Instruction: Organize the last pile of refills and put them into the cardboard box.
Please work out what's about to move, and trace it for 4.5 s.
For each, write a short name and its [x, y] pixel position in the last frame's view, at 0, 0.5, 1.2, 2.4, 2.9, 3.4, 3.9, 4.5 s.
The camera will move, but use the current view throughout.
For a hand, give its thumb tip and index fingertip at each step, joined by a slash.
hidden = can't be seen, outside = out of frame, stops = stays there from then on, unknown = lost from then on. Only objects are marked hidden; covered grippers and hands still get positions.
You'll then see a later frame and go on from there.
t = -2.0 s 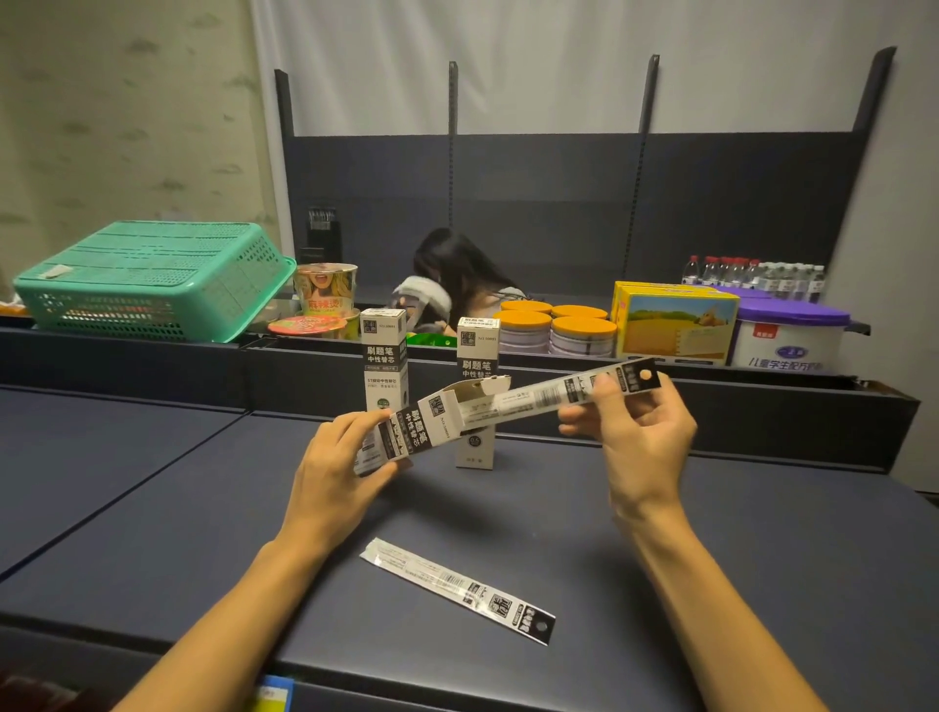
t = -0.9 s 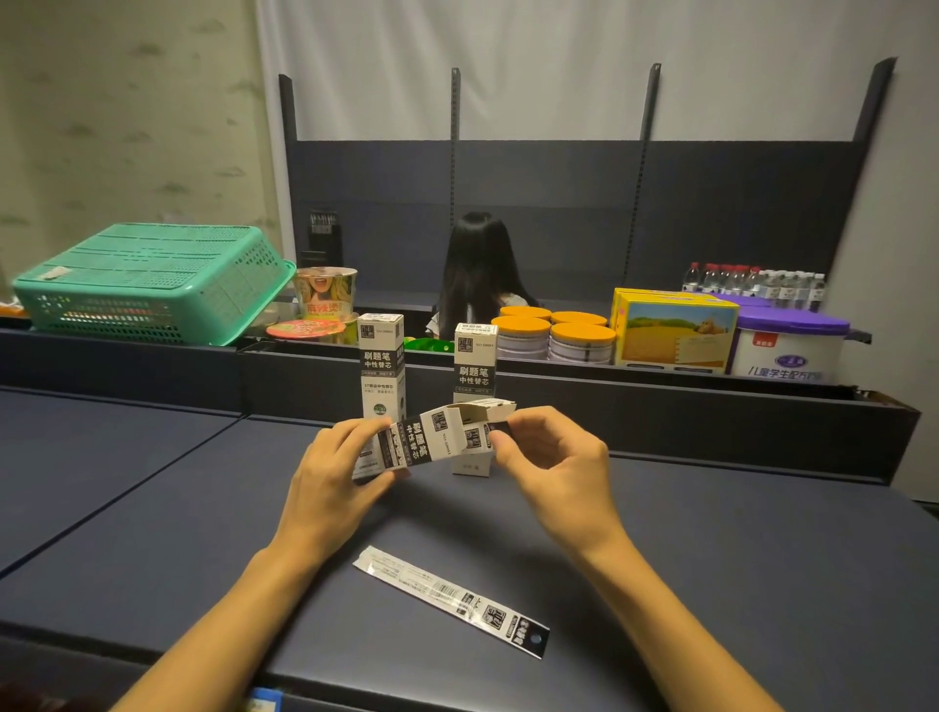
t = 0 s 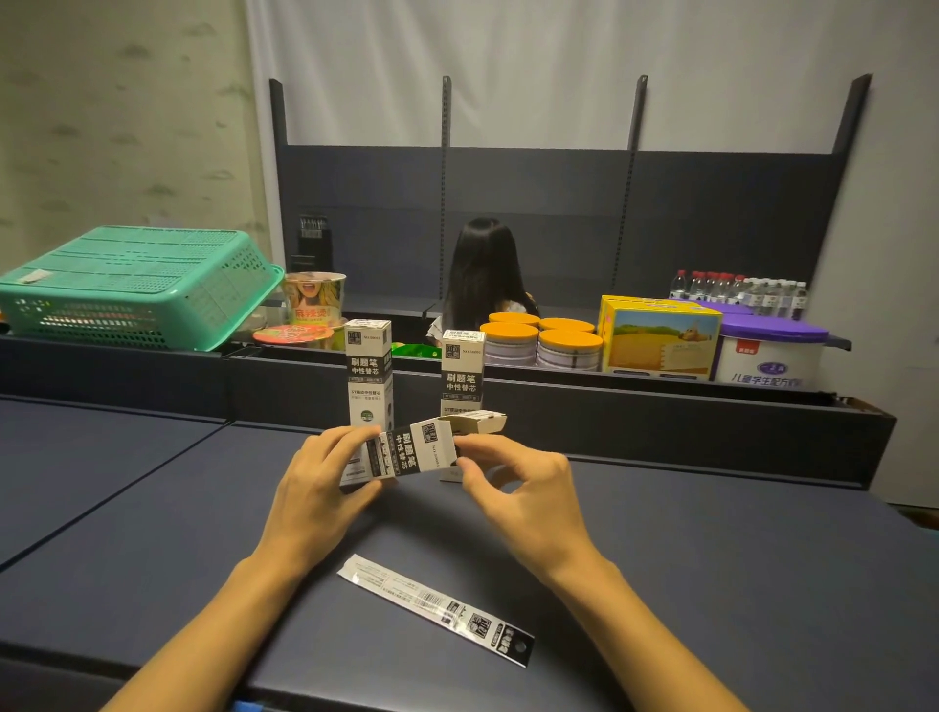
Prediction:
pen refill in plastic sleeve: [436, 608] [436, 608] [431, 604] [546, 408] [517, 415] [467, 439] [461, 448] hidden
right hand: [461, 459]/[451, 439] [453, 471]/[439, 437] [474, 644]/[489, 608] [590, 385]/[582, 390] [555, 395]/[551, 400] [491, 429]/[502, 424] [469, 445]/[478, 436] [463, 449]/[462, 436]

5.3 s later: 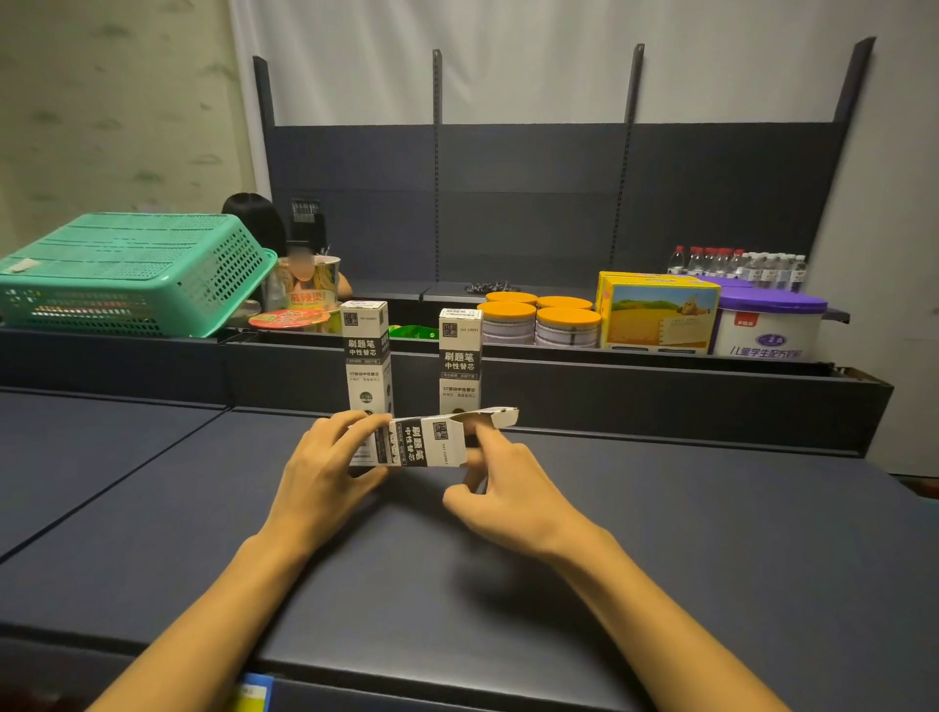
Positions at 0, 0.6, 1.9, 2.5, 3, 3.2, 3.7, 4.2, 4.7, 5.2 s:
black-and-white cardboard refill box: [409, 442] [398, 423] [549, 436] [552, 433] [552, 435] [553, 435] [557, 436] [558, 436] [556, 435] [564, 411]
left hand: [383, 475]/[383, 414] [388, 460]/[373, 407] [547, 458]/[539, 413] [539, 368]/[541, 329] [548, 365]/[546, 339] [547, 367]/[543, 337] [556, 369]/[551, 326] [554, 368]/[549, 344] [565, 461]/[546, 403] [573, 465]/[554, 430]
right hand: [445, 488]/[435, 430] [485, 429]/[481, 394] [573, 373]/[579, 350] [573, 369]/[576, 343] [587, 327]/[581, 338] [582, 313]/[584, 296] [584, 334]/[577, 330] [582, 351]/[573, 343] [629, 389]/[625, 357] [675, 413]/[670, 385]

